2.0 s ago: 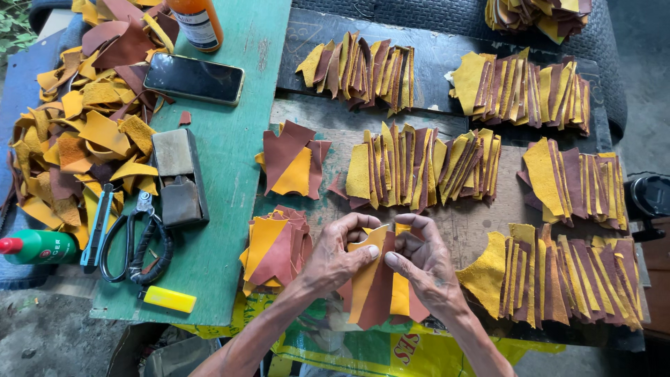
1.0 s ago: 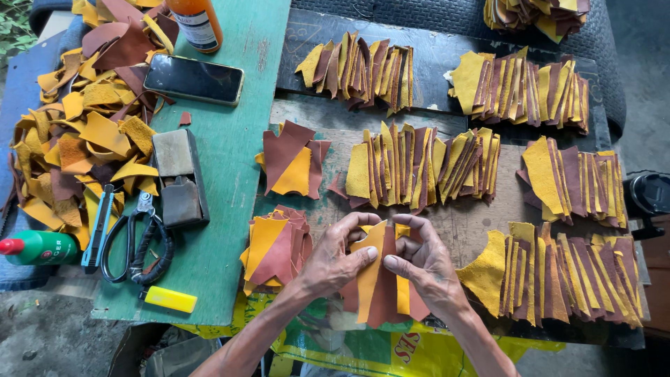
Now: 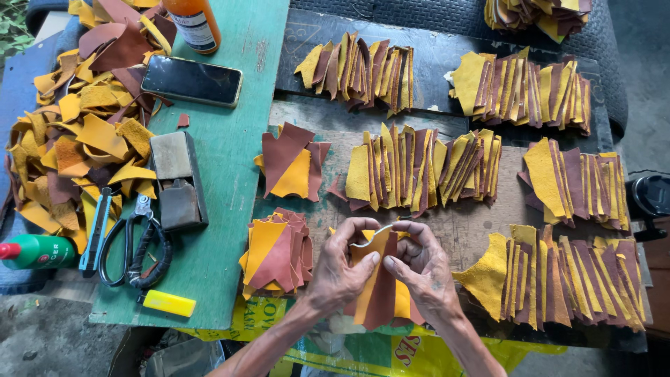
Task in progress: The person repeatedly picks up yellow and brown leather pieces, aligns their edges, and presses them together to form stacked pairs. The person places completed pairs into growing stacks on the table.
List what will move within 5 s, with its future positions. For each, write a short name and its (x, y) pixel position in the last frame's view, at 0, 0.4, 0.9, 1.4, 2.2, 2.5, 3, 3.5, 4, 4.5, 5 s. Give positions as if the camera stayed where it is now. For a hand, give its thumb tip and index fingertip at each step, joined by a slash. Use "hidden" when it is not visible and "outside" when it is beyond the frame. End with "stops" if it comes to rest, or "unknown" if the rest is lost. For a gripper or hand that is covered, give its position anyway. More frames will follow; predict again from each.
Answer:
joined yellow and brown leather panel: (374, 275) (369, 266) (303, 238) (370, 282) (353, 282) stops
blunt yellow leather piece: (358, 174) (358, 174) (358, 174) (358, 174) (358, 174) (359, 172) (356, 166) (350, 193) (342, 227) (305, 223) (356, 229)
narrow brown leather piece: hidden hidden hidden hidden hidden hidden hidden (313, 118) (359, 224) (448, 226) (393, 235)
left hand: (376, 255)/(375, 227) (374, 252)/(363, 219) (303, 223)/(288, 192) (374, 269)/(365, 244) (364, 205)/(368, 166) (356, 209)/(364, 166) (342, 189)/(360, 168) (310, 128)/(307, 94) (351, 240)/(351, 223) (299, 206)/(303, 198) (357, 239)/(354, 209)
right hand: (383, 258)/(391, 227) (381, 250)/(396, 214) (397, 248)/(399, 218) (378, 277)/(391, 237) (394, 186)/(383, 150) (375, 195)/(384, 152) (371, 201)/(381, 156) (367, 194)/(362, 177) (365, 240)/(365, 202) (455, 250)/(474, 233) (400, 254)/(398, 239)

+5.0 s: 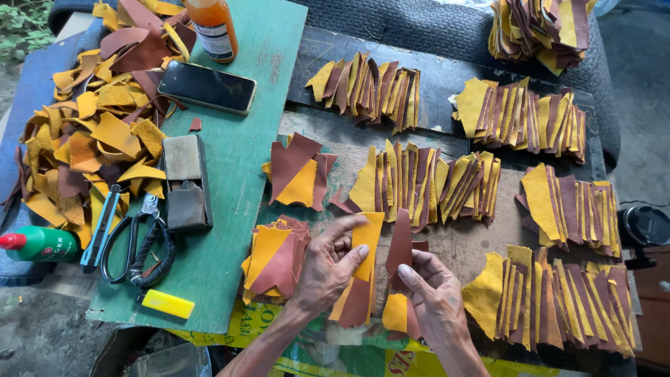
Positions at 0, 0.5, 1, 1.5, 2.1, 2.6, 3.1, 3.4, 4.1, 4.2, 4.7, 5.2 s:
blunt yellow leather piece: (366, 241) (375, 239) stops
left hand: (367, 251)/(365, 221) (368, 259)/(378, 225) (370, 263)/(380, 228) (369, 260)/(380, 227) (374, 266)/(383, 230) (372, 266)/(380, 228) (372, 266)/(378, 228) stops
right hand: (406, 269)/(405, 254) (397, 275)/(401, 251) (397, 274)/(403, 249) (421, 261)/(404, 247) (398, 272)/(401, 242) (397, 272)/(400, 241) (396, 270)/(399, 240) (396, 270)/(399, 240) (396, 270)/(399, 239) (395, 269)/(398, 239) (390, 273)/(395, 235) (390, 274)/(393, 239)

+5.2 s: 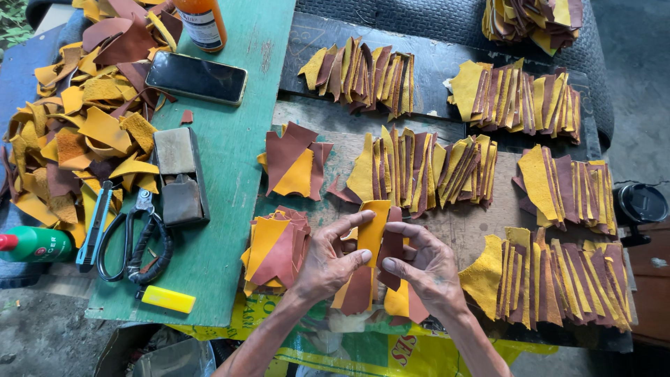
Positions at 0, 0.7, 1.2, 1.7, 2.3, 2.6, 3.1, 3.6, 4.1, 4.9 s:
blunt yellow leather piece: (372, 231) (373, 233) (374, 233) (372, 231) (373, 231) (374, 231) (373, 237) (373, 256) (373, 257) (365, 273)
narrow brown leather piece: (392, 248) (393, 249) (394, 250) (392, 248) (390, 249) (390, 249) (389, 257) (387, 276) (387, 279) (384, 291)
left hand: (368, 255)/(370, 215) (371, 258)/(372, 215) (371, 258)/(374, 218) (371, 252)/(370, 213) (373, 250)/(369, 214) (375, 252)/(373, 216) (377, 249)/(376, 222) (380, 252)/(382, 234) (381, 255)/(381, 236) (377, 247)/(374, 238)
right hand: (386, 263)/(388, 228) (388, 264)/(389, 228) (389, 261)/(395, 227) (386, 260)/(395, 224) (387, 258)/(395, 226) (386, 259)/(395, 227) (389, 259)/(394, 232) (392, 261)/(394, 239) (389, 261)/(392, 240) (390, 257)/(389, 246)

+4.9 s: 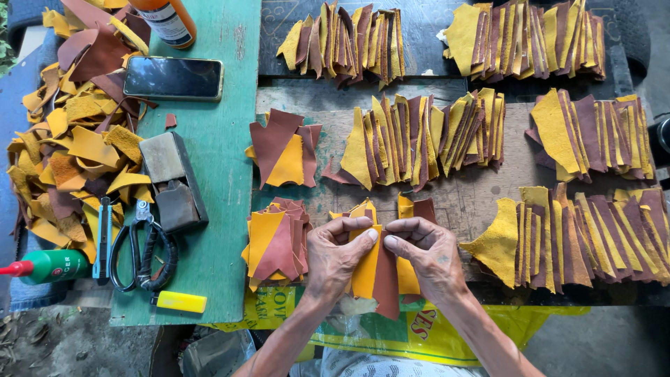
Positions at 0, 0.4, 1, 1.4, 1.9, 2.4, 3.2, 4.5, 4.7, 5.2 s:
blunt yellow leather piece: (365, 262) (365, 262) (363, 264) (371, 245) (369, 238) (374, 234) (286, 236) (263, 236) stops
narrow brown leather piece: (386, 279) (385, 277) (380, 278) (387, 262) (388, 255) (393, 255) (304, 251) (278, 265) stops
left hand: (373, 234)/(370, 224) (373, 235)/(370, 226) (377, 239)/(372, 235) (376, 238)/(369, 213) (372, 231)/(365, 209) (380, 255)/(370, 233) (285, 267)/(275, 243) (354, 197)/(366, 153) (352, 181)/(366, 156) (346, 169)/(362, 151)
right hand: (390, 242)/(389, 229) (390, 241)/(389, 229) (386, 244)/(388, 236) (391, 242)/(394, 216) (387, 252)/(392, 212) (389, 258)/(400, 219) (397, 286)/(405, 244) (397, 164)/(372, 136) (397, 164)/(376, 134) (386, 163)/(375, 136)

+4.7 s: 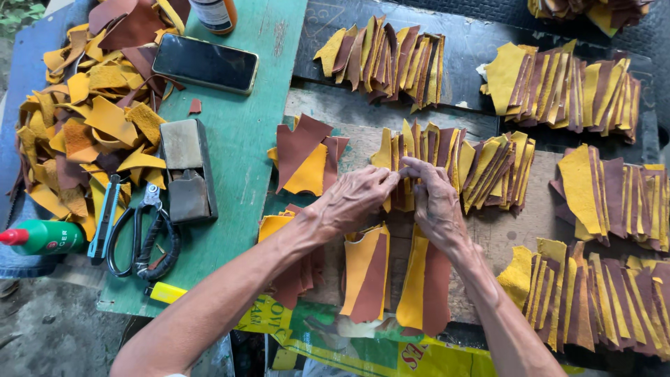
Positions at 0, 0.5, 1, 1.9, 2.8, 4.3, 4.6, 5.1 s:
pointed yellow leather piece: (382, 155) (386, 170) (392, 188) (406, 231) (354, 246) (390, 245) stops
triangular brown leather piece: hidden hidden (346, 94) (393, 259) (428, 238) (421, 260) stops
left hand: (373, 199)/(393, 177) (369, 186)/(388, 171) (327, 101)/(329, 61) (347, 233)/(381, 245) (348, 230)/(364, 222) (378, 273)/(398, 221) (378, 272)/(398, 221) (379, 272)/(388, 208)
right hand: (422, 191)/(407, 158) (412, 188)/(406, 160) (397, 201)/(391, 181) (412, 255)/(427, 228) (451, 258)/(460, 242) (408, 287)/(411, 260) stops

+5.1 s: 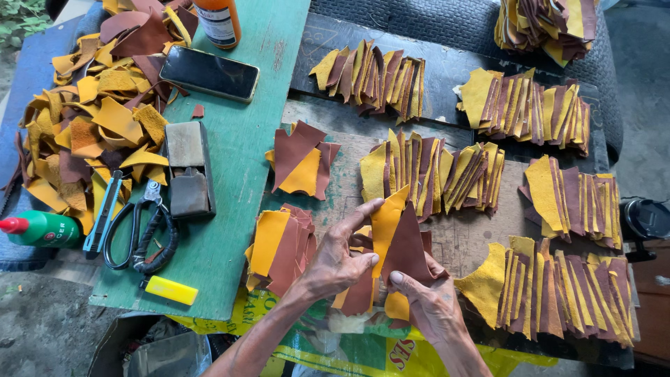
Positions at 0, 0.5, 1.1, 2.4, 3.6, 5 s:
left hand: (373, 259)/(381, 201) (373, 254)/(390, 218) (380, 256)/(387, 214) (371, 262)/(385, 212) (375, 265)/(387, 205) (367, 266)/(383, 216)

